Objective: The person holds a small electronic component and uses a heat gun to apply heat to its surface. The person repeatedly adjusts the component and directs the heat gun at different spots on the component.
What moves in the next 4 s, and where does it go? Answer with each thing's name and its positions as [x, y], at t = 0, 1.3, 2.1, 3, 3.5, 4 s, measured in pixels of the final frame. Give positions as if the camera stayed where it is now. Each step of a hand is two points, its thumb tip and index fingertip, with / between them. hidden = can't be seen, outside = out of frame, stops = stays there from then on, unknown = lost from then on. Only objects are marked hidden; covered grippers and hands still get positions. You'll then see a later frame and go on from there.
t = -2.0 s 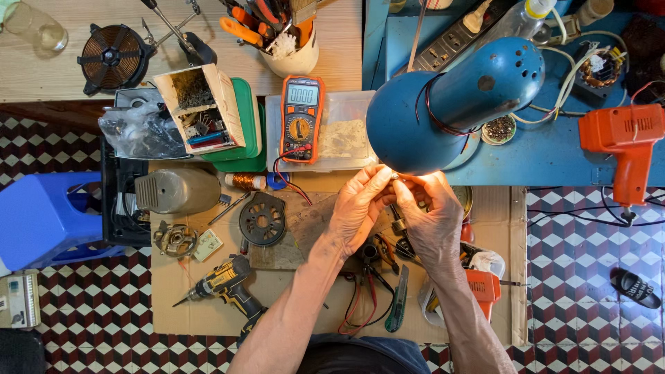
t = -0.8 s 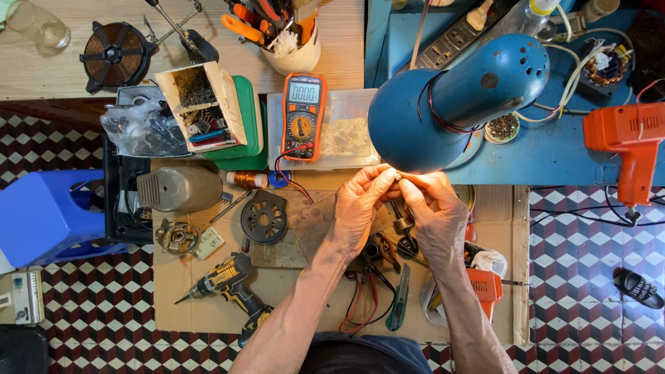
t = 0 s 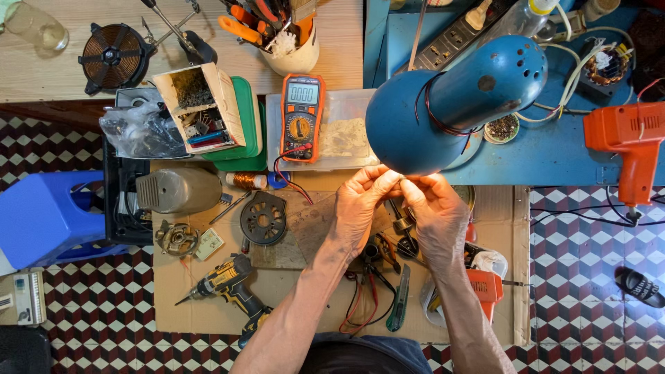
small circuit board: [400, 179] [400, 180] [399, 180] [399, 188] [400, 194] [401, 195]
left hand: [391, 177]/[396, 171] [389, 178]/[397, 169] [387, 182]/[395, 171] [388, 188]/[397, 176] [389, 194]/[400, 180] [390, 195]/[400, 181]
right hand: [407, 185]/[408, 174] [411, 180]/[407, 172] [408, 189]/[408, 178] [407, 197]/[411, 186] [407, 203]/[411, 192] [409, 204]/[412, 195]

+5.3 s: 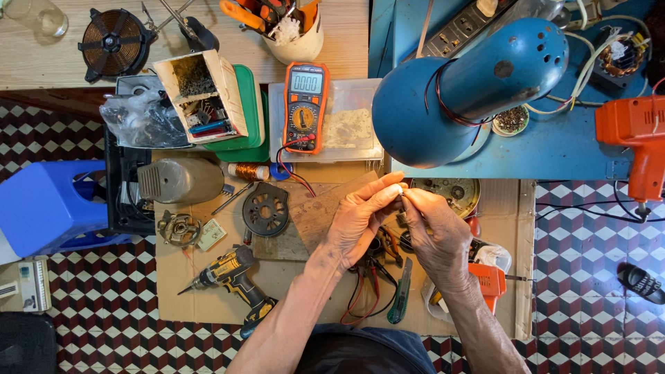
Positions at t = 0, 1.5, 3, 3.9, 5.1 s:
small circuit board: [401, 189] [417, 174] [392, 176] [405, 167] [409, 167]
left hand: [389, 191]/[399, 175] [407, 176]/[418, 176] [374, 185]/[394, 179] [399, 181]/[405, 147] [397, 177]/[409, 152]
right hand: [406, 202]/[410, 189] [424, 186]/[424, 173] [451, 248]/[446, 236] [421, 171]/[422, 158] [426, 172]/[425, 161]

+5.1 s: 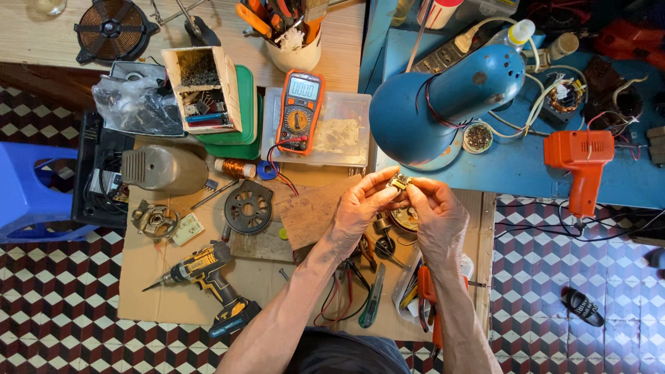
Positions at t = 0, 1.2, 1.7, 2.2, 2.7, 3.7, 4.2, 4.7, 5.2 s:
small circuit board: [399, 183] [402, 189] [393, 189] [382, 190] [380, 193] [379, 209] [357, 217] stops
orange soldering gun: [429, 284] [429, 284] [429, 284] [429, 284] [429, 284] [429, 284] [446, 287] [477, 295] [542, 198]
left hand: [392, 189]/[399, 171] [397, 197]/[402, 181] [381, 192]/[393, 179] [375, 197]/[369, 174] [373, 203]/[371, 191] [371, 208]/[372, 201] [352, 215]/[350, 211] stops
right hand: [413, 188]/[412, 179] [417, 189]/[415, 185] [409, 194]/[407, 184] [392, 198]/[396, 190] [379, 210]/[383, 203] [374, 228]/[378, 218] [435, 317]/[470, 310] [465, 315]/[490, 306] [499, 194]/[502, 198]

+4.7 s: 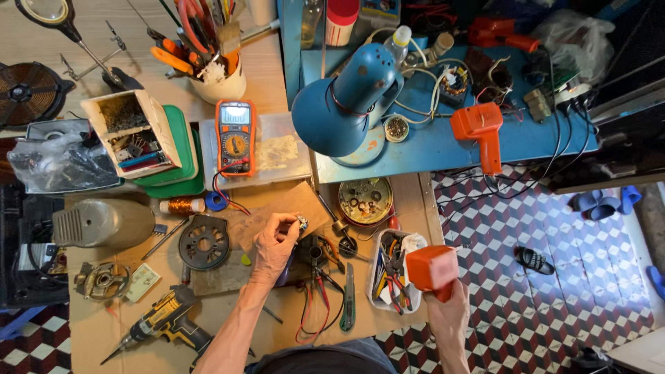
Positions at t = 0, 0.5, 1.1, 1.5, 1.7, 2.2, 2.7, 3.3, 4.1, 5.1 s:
small circuit board: [301, 223] [301, 225] [284, 217] [299, 215] [302, 213] [303, 219] [306, 213] [321, 207] [312, 214] [309, 225]
orange soldering gun: [432, 268] [452, 165] [441, 167] [438, 168] [439, 199] [387, 252] [394, 255] [397, 248] [386, 244] [371, 249]
left hand: [297, 224]/[293, 220] [295, 227]/[294, 224] [272, 215]/[277, 213] [287, 208]/[289, 205] [303, 218]/[294, 210] [298, 223]/[294, 217] [290, 211]/[296, 209] [304, 203]/[314, 201] [300, 213]/[305, 210] [299, 230]/[298, 224]
right hand: [426, 288]/[445, 274] [416, 171]/[420, 175] [411, 175]/[415, 179] [410, 180]/[418, 183] [401, 205]/[408, 204] [357, 272]/[351, 265] [360, 273]/[359, 276] [365, 267]/[371, 263] [355, 264]/[358, 266] [345, 272]/[346, 270]

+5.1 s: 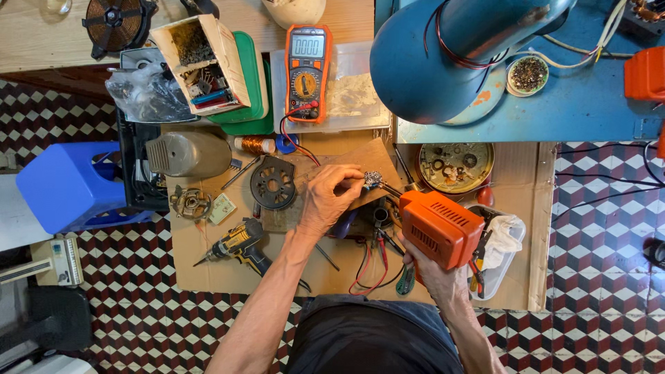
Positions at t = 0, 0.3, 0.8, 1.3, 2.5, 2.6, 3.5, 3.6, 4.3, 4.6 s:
orange soldering gun: [441, 228] [442, 230] [445, 226] [439, 231] [438, 235] [438, 235] [435, 230] [441, 227] [461, 219] [460, 219]
right hand: [404, 239]/[407, 236] [405, 239]/[407, 238] [405, 237]/[404, 240] [403, 242]/[405, 242] [401, 246]/[408, 237] [401, 245]/[410, 240] [413, 239]/[403, 218] [417, 240]/[412, 219] [423, 238]/[426, 234] [425, 240]/[426, 236]

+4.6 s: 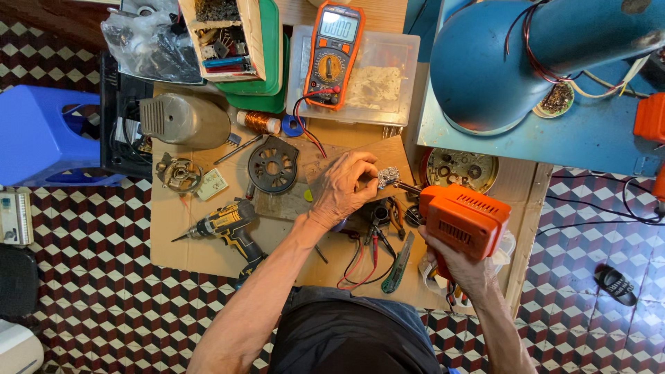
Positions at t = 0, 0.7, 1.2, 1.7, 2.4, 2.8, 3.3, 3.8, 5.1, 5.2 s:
small circuit board: [387, 177] [386, 175] [388, 176] [390, 176] [390, 176] [392, 172] [409, 165] [402, 161] stops
orange soldering gun: [463, 220] [460, 220] [463, 225] [462, 226] [459, 227] [516, 256] [650, 205] [634, 175] [640, 175] [641, 175]
left hand: [374, 180]/[370, 174] [371, 179]/[368, 172] [374, 181]/[373, 174] [377, 183]/[374, 173] [378, 182]/[375, 175] [379, 176]/[376, 169] [394, 167]/[393, 160] [387, 163]/[386, 155] stops
right hand: [427, 237]/[427, 233] [422, 235]/[426, 231] [426, 240]/[425, 239] [422, 238]/[421, 239] [419, 239]/[419, 237] [468, 250]/[469, 247] [584, 186]/[588, 189] [571, 162]/[575, 163] stops

